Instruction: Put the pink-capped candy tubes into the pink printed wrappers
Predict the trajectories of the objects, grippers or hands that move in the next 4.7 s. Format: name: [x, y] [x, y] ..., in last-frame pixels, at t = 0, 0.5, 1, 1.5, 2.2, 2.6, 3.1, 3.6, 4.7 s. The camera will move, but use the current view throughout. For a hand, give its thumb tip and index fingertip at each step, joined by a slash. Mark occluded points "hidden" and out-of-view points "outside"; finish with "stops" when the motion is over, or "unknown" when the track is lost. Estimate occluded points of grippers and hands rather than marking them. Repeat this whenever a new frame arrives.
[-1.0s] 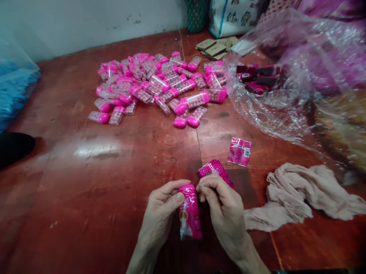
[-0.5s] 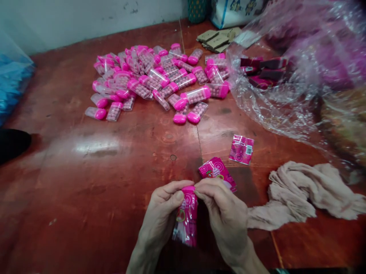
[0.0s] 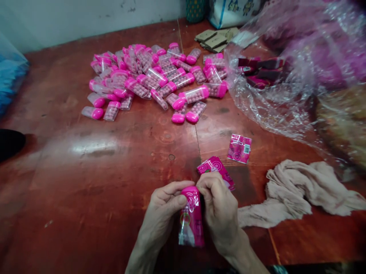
pink-capped candy tube: [191, 210] [188, 211] [195, 206] [200, 202] [197, 200] [198, 200] [213, 221] [215, 221] [219, 189]
pink printed wrapper: [191, 218] [188, 219] [197, 212] [201, 208] [198, 206] [200, 205] [214, 230] [216, 231] [224, 195]
left hand: [191, 196]/[194, 184] [189, 194]/[191, 182] [193, 196]/[192, 186] [184, 199]/[192, 197] [178, 199]/[183, 205] [185, 192]/[189, 180] [204, 206]/[210, 202] [214, 198]/[216, 195] [223, 189]/[220, 178]
right hand: [204, 186]/[200, 197] [203, 191]/[197, 202] [202, 201]/[199, 197] [202, 202]/[194, 201] [196, 203]/[190, 198] [202, 203]/[193, 191] [215, 222]/[198, 204] [228, 202]/[213, 206] [210, 198]/[206, 196]

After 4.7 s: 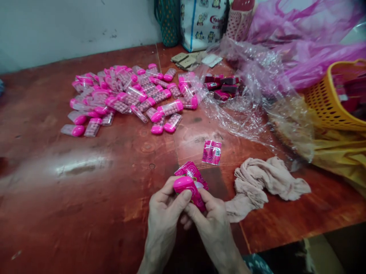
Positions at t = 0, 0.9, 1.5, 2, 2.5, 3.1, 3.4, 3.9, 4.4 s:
pink-capped candy tube: [189, 191] [195, 207] [192, 194] [194, 194] [191, 192] [191, 191] [197, 185] [232, 171] [210, 199]
pink printed wrapper: [193, 196] [194, 214] [189, 197] [190, 197] [185, 196] stops
left hand: [190, 190]/[190, 181] [199, 214]/[202, 208] [184, 202]/[186, 196] [184, 207]/[184, 198] [175, 199]/[178, 195] [180, 199]/[182, 187] [186, 194]/[184, 189] [184, 193]/[178, 187] [184, 192]/[182, 188]
right hand: [182, 200]/[180, 199] [206, 191]/[200, 199] [202, 187]/[196, 190] [202, 188]/[197, 188] [201, 185]/[198, 182] [196, 186]/[195, 177] [193, 185]/[192, 185] [236, 166]/[233, 163] [191, 203]/[193, 200]

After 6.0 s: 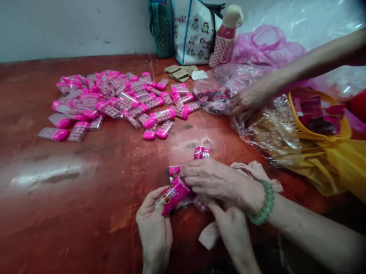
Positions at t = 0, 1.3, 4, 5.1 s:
pink-capped candy tube: [199, 202] [219, 184] [206, 189] [210, 207]
pink printed wrapper: [172, 197] [193, 201] [184, 202] [184, 196]
left hand: [171, 193]/[165, 189] [191, 200]/[187, 192] [183, 198]/[178, 188] [169, 193]/[184, 184]
right hand: [216, 188]/[211, 180] [221, 181]/[228, 173] [221, 190]/[220, 181] [207, 194]/[201, 183]

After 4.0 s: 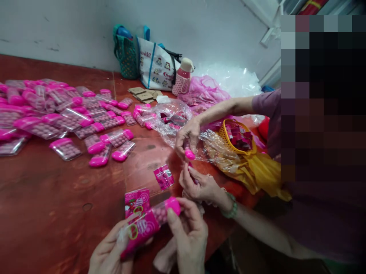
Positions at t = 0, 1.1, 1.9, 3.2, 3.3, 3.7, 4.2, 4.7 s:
pink-capped candy tube: [163, 212] [166, 231] [159, 230] [150, 230] [151, 230] [146, 227] [140, 226] [144, 249]
pink printed wrapper: [139, 234] [139, 226] [136, 217] [135, 207] [137, 207] [133, 206] [125, 208] [98, 221]
left hand: [138, 229]/[134, 219] [120, 228]/[140, 212] [148, 225]/[137, 204] [140, 218]/[139, 200] [141, 218]/[141, 199] [136, 219]/[135, 202] [122, 215]/[123, 213] [99, 220]/[99, 224]
right hand: [176, 210]/[177, 200] [164, 217]/[159, 206] [162, 212]/[156, 213] [142, 233]/[158, 196] [143, 231]/[160, 195] [143, 237]/[153, 213] [142, 236]/[146, 217] [149, 249]/[148, 235]

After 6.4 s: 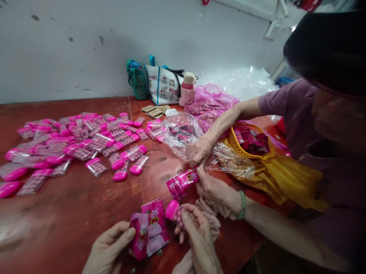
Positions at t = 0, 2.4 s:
pink printed wrapper: [188, 179] [147, 198]
right hand: [183, 210]/[180, 209] [158, 202]/[157, 198]

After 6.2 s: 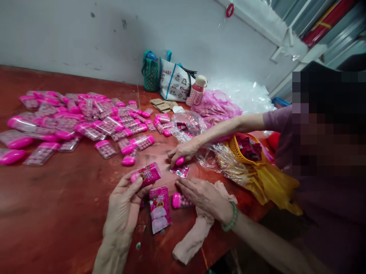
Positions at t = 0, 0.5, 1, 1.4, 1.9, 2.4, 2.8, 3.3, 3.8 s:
pink printed wrapper: [146, 176] [152, 177] [170, 190] [177, 192] [172, 189] [175, 189] [176, 184] [179, 197] [176, 192]
left hand: [144, 177]/[140, 173] [151, 178]/[146, 174] [168, 189]/[164, 178] [174, 193]/[170, 183] [170, 189]/[167, 180] [174, 184]/[172, 176] [176, 183]/[171, 172] [183, 192]/[182, 185] [182, 190]/[181, 182]

